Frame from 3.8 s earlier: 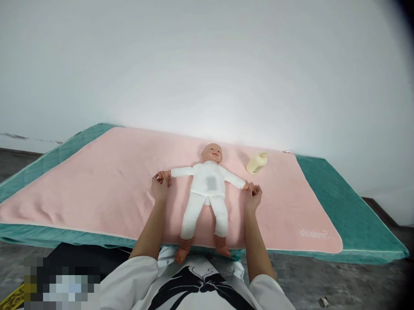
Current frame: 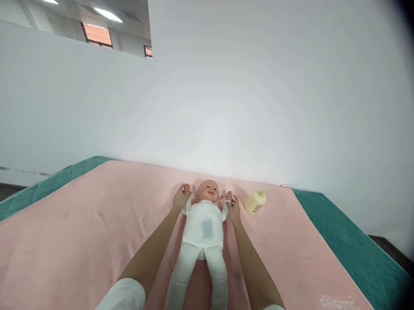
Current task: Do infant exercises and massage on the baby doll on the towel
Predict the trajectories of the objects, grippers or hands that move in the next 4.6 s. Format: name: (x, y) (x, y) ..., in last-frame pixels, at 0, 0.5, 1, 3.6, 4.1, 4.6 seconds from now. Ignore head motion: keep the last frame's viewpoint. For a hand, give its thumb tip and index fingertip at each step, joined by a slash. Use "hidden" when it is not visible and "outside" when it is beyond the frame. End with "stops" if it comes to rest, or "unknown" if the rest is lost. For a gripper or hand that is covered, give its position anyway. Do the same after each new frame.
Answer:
left hand: (189, 192)/(186, 187) (181, 195)/(174, 186) (166, 235)/(163, 224) (193, 192)/(189, 186) (183, 193)/(179, 186) (168, 227)/(162, 217)
right hand: (232, 195)/(233, 193) (238, 208)/(243, 201) (234, 250)/(237, 241) (224, 195)/(226, 191) (235, 208)/(239, 199) (236, 240)/(240, 230)

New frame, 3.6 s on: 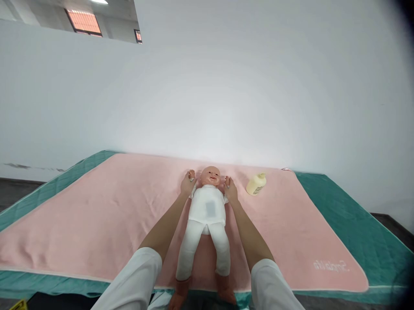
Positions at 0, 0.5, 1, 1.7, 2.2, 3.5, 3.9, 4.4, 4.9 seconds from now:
left hand: (196, 178)/(192, 173) (185, 178)/(181, 173) (174, 208)/(168, 200) (178, 219)/(172, 210) (174, 210)/(169, 199) (197, 179)/(193, 175) (197, 178)/(194, 174) (194, 176)/(189, 168) (185, 180)/(178, 171)
right hand: (225, 179)/(227, 176) (234, 190)/(239, 182) (236, 218)/(241, 210) (230, 228)/(237, 218) (241, 216)/(244, 209) (222, 181)/(224, 182) (226, 184)/(225, 180) (230, 183)/(233, 176) (238, 189)/(243, 181)

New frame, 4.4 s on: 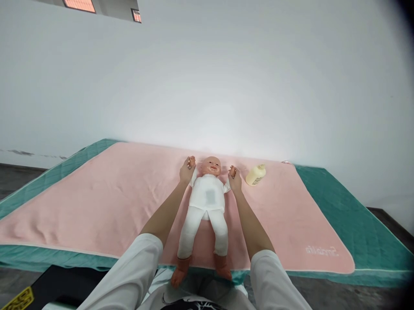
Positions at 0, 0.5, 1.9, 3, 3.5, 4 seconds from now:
left hand: (195, 165)/(189, 157) (186, 168)/(179, 160) (174, 205)/(170, 200) (197, 169)/(195, 165) (198, 170)/(196, 166) (195, 165)/(186, 157)
right hand: (230, 173)/(233, 167) (237, 178)/(243, 171) (238, 217)/(244, 209) unknown

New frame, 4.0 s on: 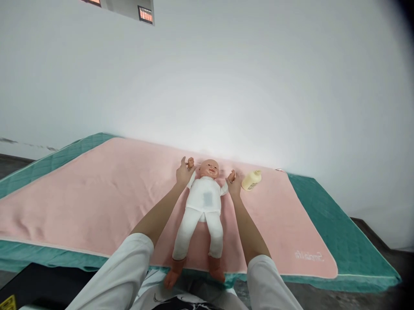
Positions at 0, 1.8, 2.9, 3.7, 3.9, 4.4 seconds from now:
left hand: (194, 166)/(185, 157) (171, 195)/(165, 191) (198, 172)/(192, 166) (192, 167)/(184, 160) (184, 175)/(176, 165) (178, 202)/(173, 193)

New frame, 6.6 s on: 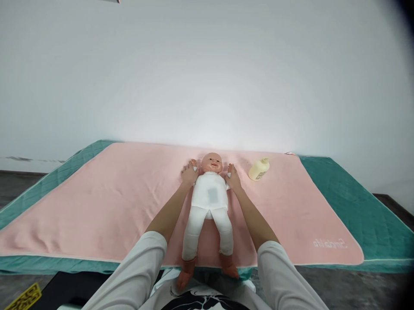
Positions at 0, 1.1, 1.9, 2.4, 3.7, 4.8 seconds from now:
left hand: (198, 168)/(190, 161) (196, 167)/(192, 163) (183, 206)/(180, 197) (184, 207)/(179, 198) (166, 194)/(162, 186) (158, 183)/(161, 183)
right hand: (226, 175)/(232, 164) (237, 175)/(243, 167) (237, 212)/(241, 203) (240, 214)/(243, 205) (257, 195)/(257, 190) (259, 197)/(255, 199)

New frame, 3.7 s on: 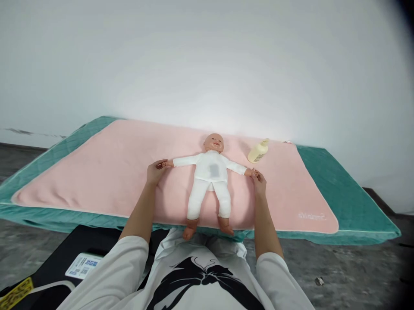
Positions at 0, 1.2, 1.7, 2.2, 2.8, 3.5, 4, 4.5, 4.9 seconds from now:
left hand: (171, 167)/(167, 161) (164, 156)/(166, 157) unknown

